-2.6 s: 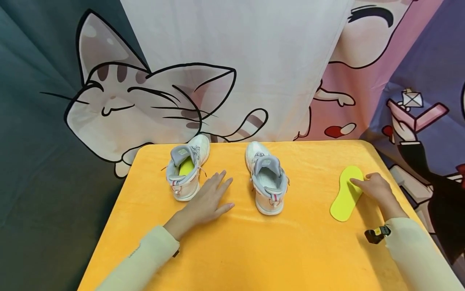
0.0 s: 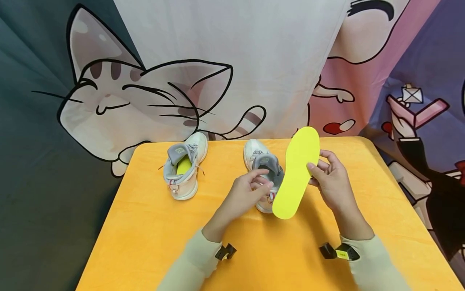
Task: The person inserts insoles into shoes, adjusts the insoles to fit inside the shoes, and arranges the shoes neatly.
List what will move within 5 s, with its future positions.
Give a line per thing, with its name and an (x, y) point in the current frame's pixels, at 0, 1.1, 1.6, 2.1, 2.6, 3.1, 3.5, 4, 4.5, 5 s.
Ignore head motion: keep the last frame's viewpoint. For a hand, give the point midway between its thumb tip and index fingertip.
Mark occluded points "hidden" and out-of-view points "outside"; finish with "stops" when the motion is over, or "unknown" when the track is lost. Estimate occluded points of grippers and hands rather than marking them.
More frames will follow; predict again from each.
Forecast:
yellow insole: (297, 172) (276, 167) (272, 177) (269, 188) (273, 175) (273, 163) (275, 164) (287, 157) (293, 160) (297, 169)
left hand: (272, 178) (268, 178) (255, 156) (245, 150) (245, 156) (247, 157) (252, 157) (248, 145) (265, 155) (263, 161)
right hand: (311, 159) (282, 177) (280, 185) (280, 191) (285, 177) (275, 166) (272, 164) (285, 158) (294, 160) (297, 168)

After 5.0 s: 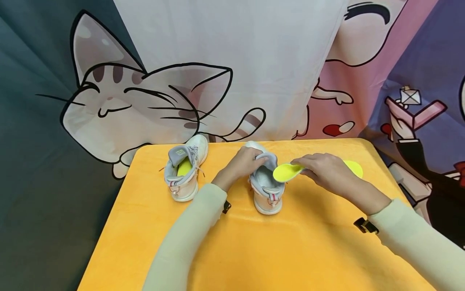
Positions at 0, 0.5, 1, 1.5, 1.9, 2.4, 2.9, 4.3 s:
yellow insole: (296, 171) (294, 164) (287, 170) (285, 172) (284, 173) (274, 174) (299, 169) (273, 176)
left hand: (263, 163) (261, 163) (260, 169) (249, 167) stops
right hand: (297, 170) (297, 164) (290, 170) (292, 172) (291, 171) (278, 172) (267, 173) (283, 181)

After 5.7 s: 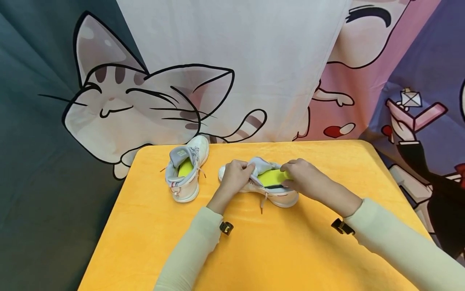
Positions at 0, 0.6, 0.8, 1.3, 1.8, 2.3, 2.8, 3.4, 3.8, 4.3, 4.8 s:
right hand: (283, 179) (269, 179) (268, 179) (269, 180) (273, 175) (284, 168) (285, 166) (282, 163) stops

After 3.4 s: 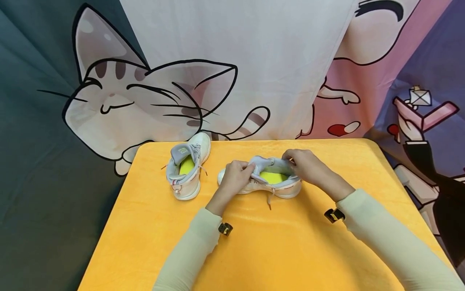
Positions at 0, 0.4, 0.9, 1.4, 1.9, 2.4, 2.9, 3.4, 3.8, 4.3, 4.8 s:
yellow insole: (273, 178) (273, 177) (273, 177) (274, 179) (274, 183) (273, 185) (262, 187) stops
white and pink sneaker: (263, 178) (263, 178) (263, 178) (262, 180) (260, 180) (261, 182) (261, 183) stops
left hand: (252, 172) (250, 172) (250, 172) (249, 175) (248, 181) (250, 179) (262, 162) (270, 162) (270, 162) (247, 180) (247, 187)
right hand: (285, 162) (284, 164) (281, 167) (283, 165) (284, 170) (286, 174) (275, 182) (273, 186) (274, 182) (264, 164) (267, 163)

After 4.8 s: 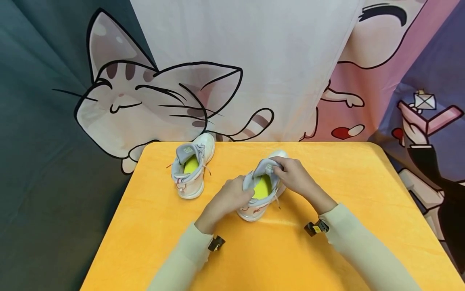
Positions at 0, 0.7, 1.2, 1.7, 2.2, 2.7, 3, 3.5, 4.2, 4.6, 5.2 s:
yellow insole: (262, 188) (255, 183) (253, 183) (253, 185) (253, 175) (245, 172) (240, 173) (236, 169) stops
white and pink sneaker: (262, 187) (264, 184) (263, 184) (264, 185) (260, 174) (248, 171) (241, 171) (236, 169) stops
left hand: (250, 187) (244, 168) (245, 167) (243, 167) (236, 166) (228, 170) (227, 173) (225, 172) (225, 165) (186, 150) (178, 165)
right hand: (270, 164) (274, 166) (261, 165) (248, 171) (267, 164) (257, 166) (249, 166) (244, 162) stops

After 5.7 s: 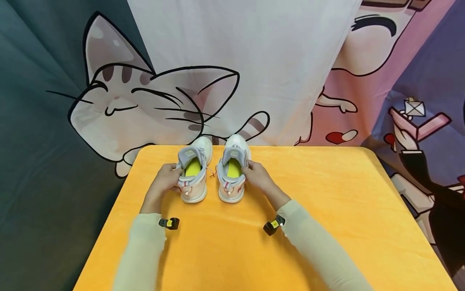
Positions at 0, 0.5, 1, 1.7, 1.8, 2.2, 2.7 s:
yellow insole: (233, 170) (234, 170) (240, 171) (266, 170) (267, 169) (266, 171) hidden
white and pink sneaker: (233, 170) (234, 170) (240, 171) (266, 170) (266, 169) (266, 170) hidden
white and pink sneaker: (194, 170) (205, 170) (211, 172) (237, 171) (238, 170) (238, 171) hidden
left hand: (181, 169) (192, 171) (198, 173) (226, 173) stops
right hand: (241, 164) (241, 164) (248, 166) (274, 166) stops

